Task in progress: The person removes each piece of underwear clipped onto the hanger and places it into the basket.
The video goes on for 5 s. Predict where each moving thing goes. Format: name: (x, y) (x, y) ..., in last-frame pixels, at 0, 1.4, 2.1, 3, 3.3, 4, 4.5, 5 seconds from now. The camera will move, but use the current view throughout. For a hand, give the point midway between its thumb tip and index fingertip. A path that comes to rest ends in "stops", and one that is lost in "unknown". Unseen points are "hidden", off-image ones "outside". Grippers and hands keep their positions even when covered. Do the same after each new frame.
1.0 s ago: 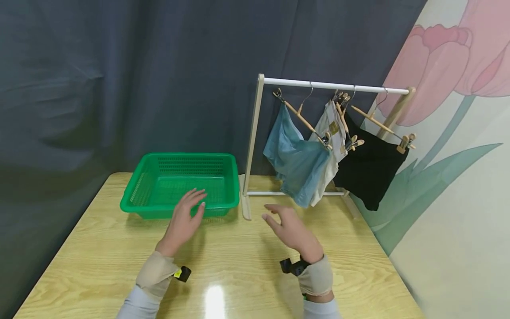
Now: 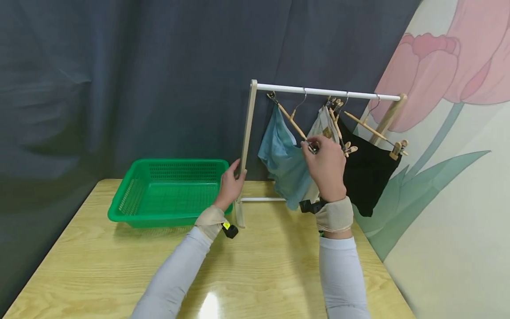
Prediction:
light blue underwear: (285, 162) (283, 159) (277, 207) (270, 252) (262, 253) (235, 231) (229, 223) (230, 223)
wooden clip hanger: (292, 122) (294, 119) (284, 169) (260, 222) (248, 221) (226, 200) (221, 196) (223, 195)
left hand: (249, 164) (248, 166) (243, 169) (260, 208) (244, 223) (227, 203) stops
right hand: (311, 142) (311, 141) (306, 194) (299, 239) (289, 233) (278, 195) (273, 185) (275, 188)

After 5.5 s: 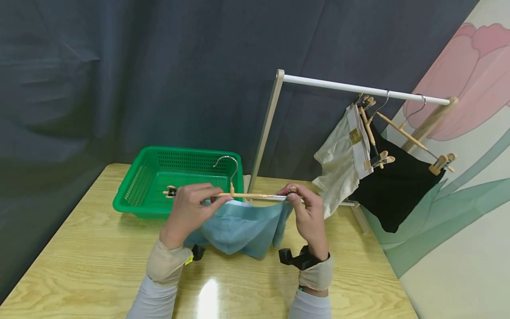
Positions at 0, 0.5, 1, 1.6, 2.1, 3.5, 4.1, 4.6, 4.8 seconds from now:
light blue underwear: (239, 228) (240, 229) (236, 237) (231, 244) (231, 242) (225, 239) (225, 239) (224, 251) (224, 251)
wooden clip hanger: (232, 195) (233, 194) (234, 195) (235, 194) (241, 199) (253, 198) stops
left hand: (234, 201) (235, 201) (236, 201) (238, 200) (244, 203) (210, 185) stops
right hand: (291, 194) (291, 193) (293, 193) (293, 187) (251, 201) (264, 201) stops

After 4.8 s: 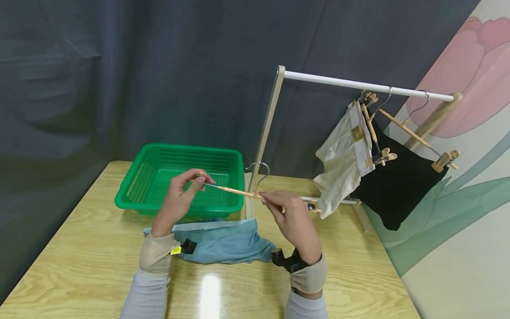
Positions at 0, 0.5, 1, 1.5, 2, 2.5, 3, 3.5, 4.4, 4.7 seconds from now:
wooden clip hanger: (256, 195) (264, 197) (286, 201) (309, 195) (319, 164) (323, 122) (320, 112) (318, 113) (319, 117) (322, 116)
left hand: (214, 179) (224, 171) (241, 163) (260, 161) (263, 159) (263, 159) (263, 160) (263, 160) (261, 166) (245, 182)
right hand: (266, 198) (273, 201) (295, 205) (316, 199) (326, 168) (330, 127) (328, 118) (325, 120) (325, 119) (289, 159)

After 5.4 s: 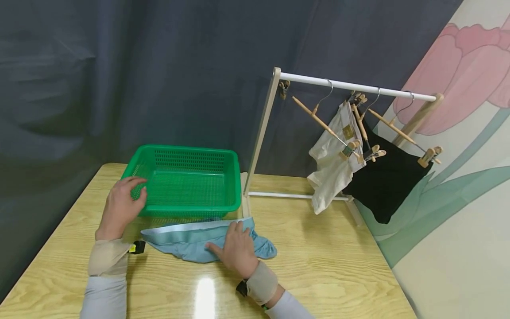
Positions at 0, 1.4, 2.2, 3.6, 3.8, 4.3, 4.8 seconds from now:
light blue underwear: (206, 241) (207, 244) (220, 244) (207, 174) (204, 173) (202, 185) (203, 192)
left hand: (152, 184) (127, 186) stops
right hand: (227, 237) (222, 237) (232, 229) (222, 152) (218, 151) (215, 171) (219, 188)

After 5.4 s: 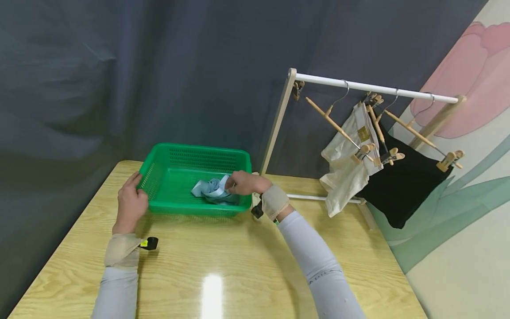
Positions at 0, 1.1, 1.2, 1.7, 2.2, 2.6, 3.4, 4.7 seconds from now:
white underwear: (349, 159) (349, 159) (349, 159) (349, 159) (350, 156) (353, 154) (355, 164) (314, 244)
wooden clip hanger: (376, 124) (376, 124) (376, 124) (377, 124) (377, 124) (381, 122) (384, 134) (297, 214)
left hand: (144, 181) (246, 171) (257, 168) (272, 158) (272, 159) (272, 159) (272, 157) (288, 186)
right hand: (231, 191) (347, 182) (374, 168) (396, 139) (391, 151) (394, 150) (399, 169) (341, 243)

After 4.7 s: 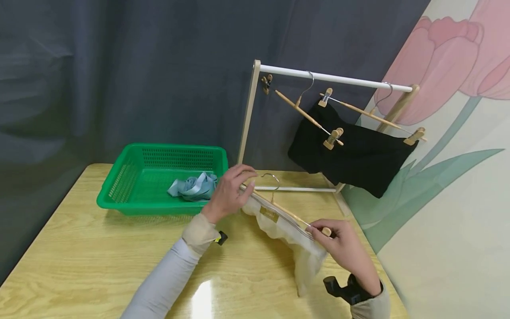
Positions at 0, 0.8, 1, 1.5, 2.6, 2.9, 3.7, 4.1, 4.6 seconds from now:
white underwear: (288, 232) (245, 222) (241, 221) (235, 216) (216, 224) (215, 225) (212, 227) (205, 224) (204, 224)
wooden clip hanger: (273, 205) (231, 192) (223, 188) (217, 187) (217, 186) (219, 185) (232, 187) stops
left hand: (262, 179) (232, 197) (225, 194) (220, 192) (221, 190) (222, 191) (214, 178) (192, 179) (192, 181)
right hand: (313, 229) (285, 187) (283, 179) (272, 176) (272, 174) (269, 175) (245, 190) stops

